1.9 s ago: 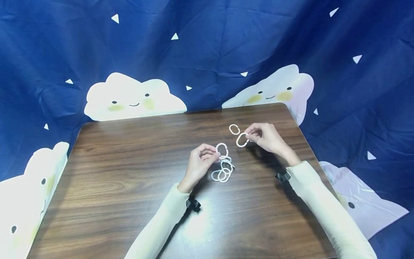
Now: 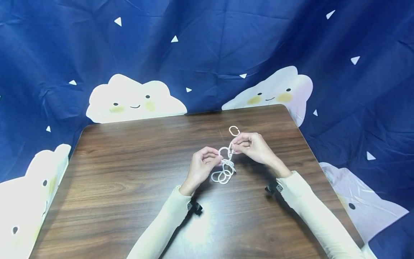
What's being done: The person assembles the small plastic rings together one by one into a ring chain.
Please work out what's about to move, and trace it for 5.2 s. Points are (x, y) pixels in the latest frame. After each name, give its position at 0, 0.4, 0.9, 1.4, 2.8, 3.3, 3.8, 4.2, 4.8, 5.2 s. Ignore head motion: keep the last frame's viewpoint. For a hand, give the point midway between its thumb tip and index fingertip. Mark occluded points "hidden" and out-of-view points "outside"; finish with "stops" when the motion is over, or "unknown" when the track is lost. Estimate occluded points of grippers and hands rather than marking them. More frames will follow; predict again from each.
right hand: (236, 146) (235, 147) (234, 148) (237, 141) (229, 145) (232, 134) (240, 131) (241, 132) (239, 128) (237, 129)

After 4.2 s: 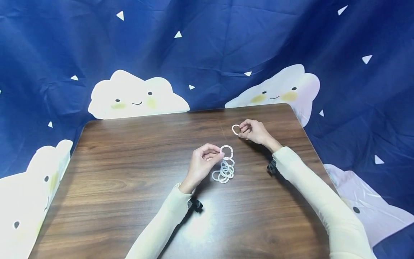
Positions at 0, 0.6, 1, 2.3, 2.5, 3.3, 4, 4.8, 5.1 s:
white plastic ring: (237, 130) (237, 130) (237, 129) (244, 133) (242, 133) (237, 131) (234, 133) (229, 141) (225, 142)
right hand: (244, 131) (242, 127) (240, 128) (248, 127) (248, 127) (247, 126) (245, 130) (238, 138) (236, 140)

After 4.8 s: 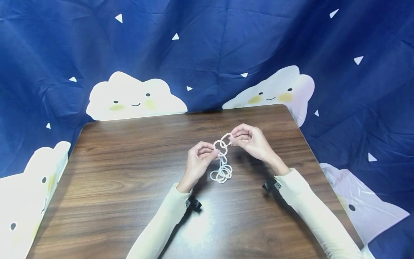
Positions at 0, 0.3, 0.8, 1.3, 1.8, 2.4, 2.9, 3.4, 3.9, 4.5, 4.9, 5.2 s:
white plastic ring chain: (222, 166) (223, 166) (222, 166) (223, 164) (226, 161) (230, 158) (235, 156) (234, 153) (233, 156) (232, 154) (229, 155) (229, 155)
white plastic ring: (220, 148) (221, 149) (222, 148) (223, 150) (231, 148) (238, 143) (249, 139) (251, 135) (258, 138) (258, 139) (257, 142) (256, 142)
white plastic ring: (226, 140) (223, 142) (222, 141) (228, 139) (233, 137) (242, 132) (254, 127) (259, 125) (266, 130) (269, 133) (268, 136) (267, 137)
left hand: (222, 150) (222, 151) (223, 150) (222, 150) (219, 160) (214, 171) (210, 173) (205, 173) (200, 173) (192, 172) (187, 169) (189, 170)
right hand: (235, 138) (233, 139) (233, 139) (239, 134) (242, 133) (251, 127) (262, 121) (268, 122) (271, 123) (275, 125) (274, 129) (272, 130)

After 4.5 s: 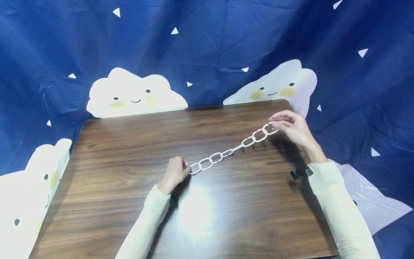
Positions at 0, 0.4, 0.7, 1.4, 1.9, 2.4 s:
white plastic ring chain: (233, 150) (230, 152) (230, 152) (223, 149) (220, 146) (220, 146)
white plastic ring: (259, 135) (258, 138) (257, 139) (253, 142) (249, 143) (247, 143)
white plastic ring: (270, 129) (269, 132) (268, 133) (265, 139) (261, 142) (258, 143)
left hand: (193, 169) (188, 166) (189, 167) (183, 155) (181, 146) (182, 145)
right hand: (276, 121) (275, 125) (274, 126) (272, 133) (270, 140) (268, 139)

